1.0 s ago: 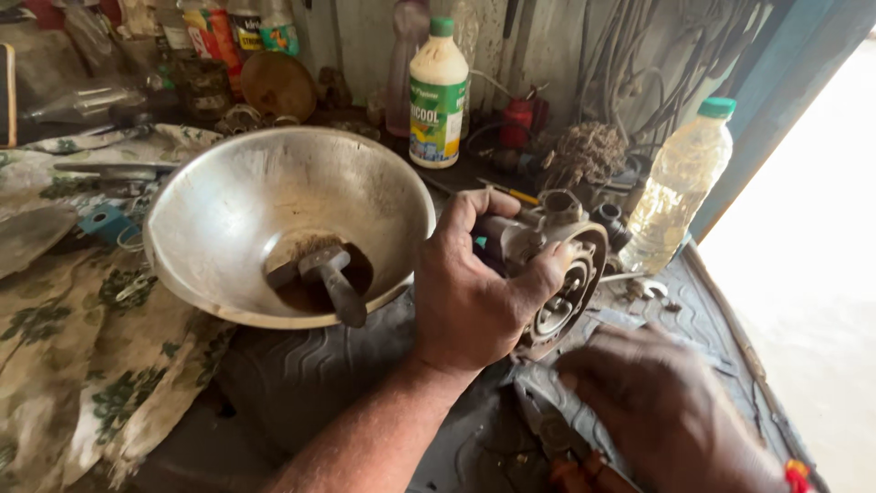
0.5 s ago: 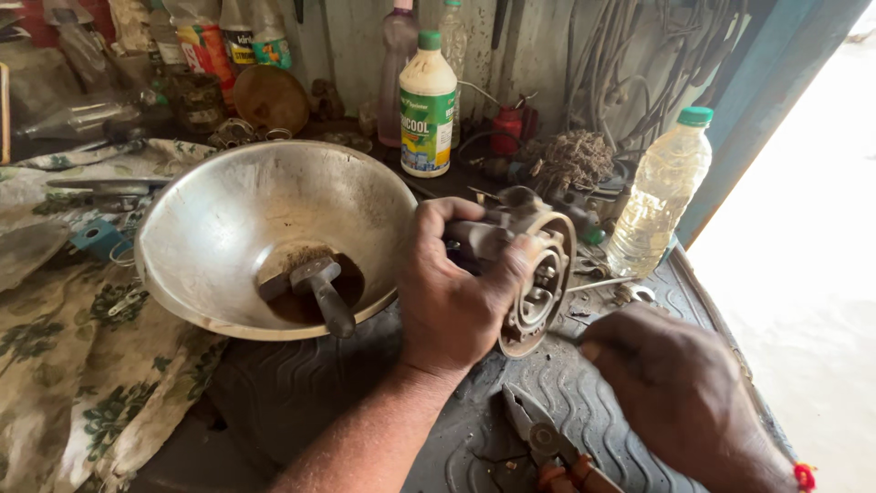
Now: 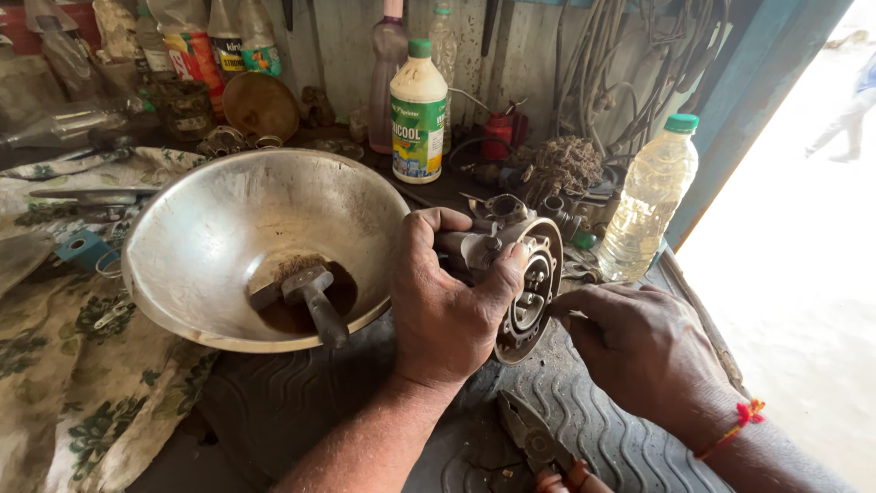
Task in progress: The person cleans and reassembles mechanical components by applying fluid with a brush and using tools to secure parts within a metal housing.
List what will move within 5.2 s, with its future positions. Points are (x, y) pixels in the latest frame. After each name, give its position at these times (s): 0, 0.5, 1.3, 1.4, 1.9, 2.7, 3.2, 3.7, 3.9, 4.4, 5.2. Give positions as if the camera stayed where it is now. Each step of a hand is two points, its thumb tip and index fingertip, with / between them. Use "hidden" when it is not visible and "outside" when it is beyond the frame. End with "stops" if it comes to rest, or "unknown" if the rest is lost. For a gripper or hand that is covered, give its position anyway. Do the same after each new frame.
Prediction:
round metal housing: (515, 277) (519, 278) (528, 273) (527, 271) (530, 271) (566, 263) (559, 255) (555, 249) (551, 252) (550, 262) (530, 256)
small flat metal scraper blade: (550, 310) (548, 341) (552, 339) (543, 348) (558, 320) (581, 315) (586, 310) (564, 317) (551, 335) (560, 336) (558, 324)
left hand: (517, 248)/(467, 223) (521, 250)/(470, 224) (528, 258)/(477, 225) (530, 258)/(478, 225) (517, 272)/(480, 216) (579, 230)/(545, 228) (578, 224)/(529, 205) (577, 226)/(532, 211) (567, 228)/(523, 212) (568, 242)/(520, 223) (540, 263)/(491, 262)
right hand: (564, 322)/(557, 306) (556, 335)/(553, 320) (558, 347)/(564, 340) (550, 352)/(551, 341) (567, 332)/(560, 316) (590, 329)/(581, 314) (584, 326)/(583, 314) (565, 328)/(566, 318) (566, 337)/(564, 321) (566, 339)/(569, 331) (563, 353)/(557, 336)

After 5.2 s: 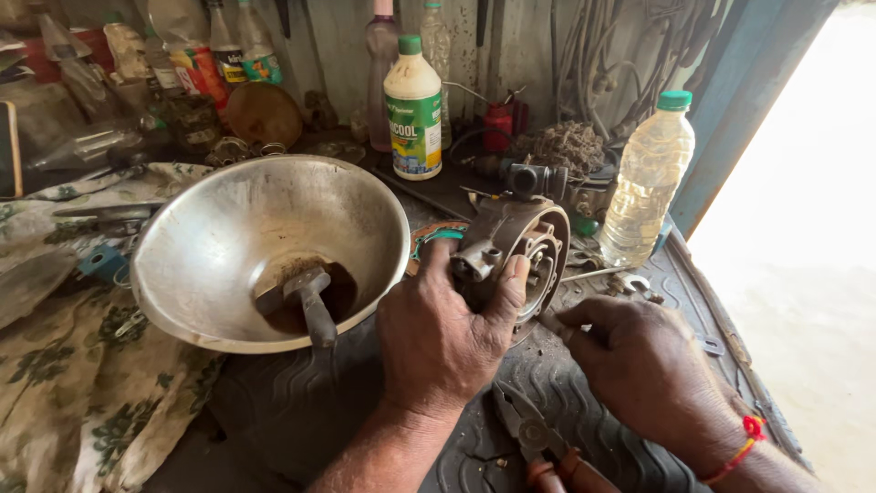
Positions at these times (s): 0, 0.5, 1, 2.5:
small flat metal scraper blade: (554, 325) (538, 338) stops
left hand: (524, 267)/(478, 267) (518, 265)/(478, 265) (528, 270)/(479, 273) (517, 279)/(488, 223)
right hand: (559, 353)/(554, 336) (554, 355)/(547, 345) (548, 353)/(537, 343) (557, 360)/(563, 352)

